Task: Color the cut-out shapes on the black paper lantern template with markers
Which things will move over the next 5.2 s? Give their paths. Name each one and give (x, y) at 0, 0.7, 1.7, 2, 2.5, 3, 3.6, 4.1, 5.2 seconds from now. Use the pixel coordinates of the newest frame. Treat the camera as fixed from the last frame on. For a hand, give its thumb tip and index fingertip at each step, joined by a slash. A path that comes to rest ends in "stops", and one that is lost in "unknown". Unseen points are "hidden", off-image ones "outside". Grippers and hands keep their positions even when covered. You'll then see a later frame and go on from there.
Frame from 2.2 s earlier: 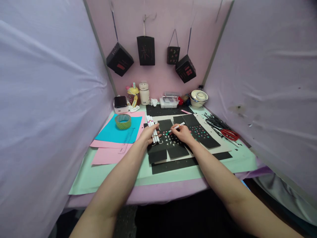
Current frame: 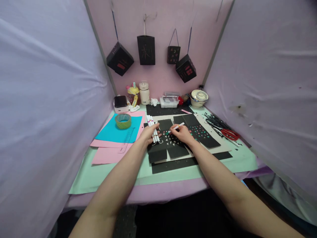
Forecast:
white marker with green tip: (177, 127) (178, 127) (177, 126) (178, 126) (178, 126) (178, 127) (178, 126) (177, 127) (183, 123)
right hand: (172, 129)/(170, 131) (173, 130)/(172, 132) (173, 129)/(171, 131) (173, 128)/(171, 131) (173, 128)/(172, 131) (173, 128)/(172, 131) (173, 128)/(171, 131) (172, 129)/(171, 132) (179, 123)/(177, 125)

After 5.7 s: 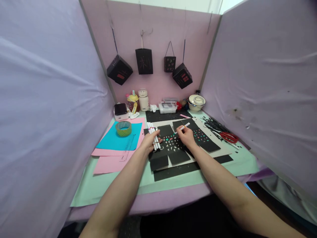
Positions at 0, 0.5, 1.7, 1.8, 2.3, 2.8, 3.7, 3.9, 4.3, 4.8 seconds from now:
white marker with green tip: (182, 128) (187, 130) (185, 138) stops
right hand: (178, 129)/(177, 132) (183, 131)/(181, 133) (181, 140)/(178, 143) stops

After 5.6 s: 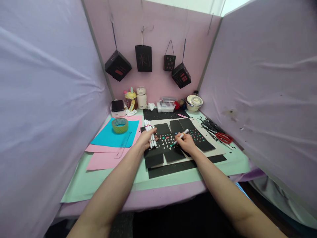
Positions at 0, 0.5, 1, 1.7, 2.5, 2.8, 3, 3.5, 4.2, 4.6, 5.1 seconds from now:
white marker with green tip: (182, 136) (182, 125) (183, 130) stops
right hand: (178, 138)/(176, 141) (180, 126)/(178, 128) (179, 130)/(176, 133) stops

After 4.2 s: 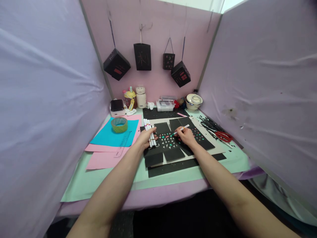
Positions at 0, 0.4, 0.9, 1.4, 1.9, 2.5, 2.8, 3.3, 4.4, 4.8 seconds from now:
white marker with green tip: (182, 130) (181, 130) (181, 130) (182, 130) (181, 130) (181, 130) (181, 130) (181, 130) (184, 128) (180, 122)
left hand: (157, 127)/(155, 128) (156, 128)/(154, 128) (156, 128)/(154, 128) (156, 128)/(154, 128) (156, 128)/(154, 128) (156, 128)/(154, 128) (156, 127)/(154, 128) (157, 128)/(155, 128) (156, 126)/(154, 128) (164, 132)/(161, 134)
right hand: (177, 130)/(176, 133) (177, 130)/(175, 133) (177, 130)/(176, 133) (178, 130)/(176, 133) (177, 130)/(176, 133) (177, 131)/(175, 134) (177, 131)/(175, 134) (177, 130)/(176, 133) (181, 127)/(178, 130) (177, 121)/(176, 123)

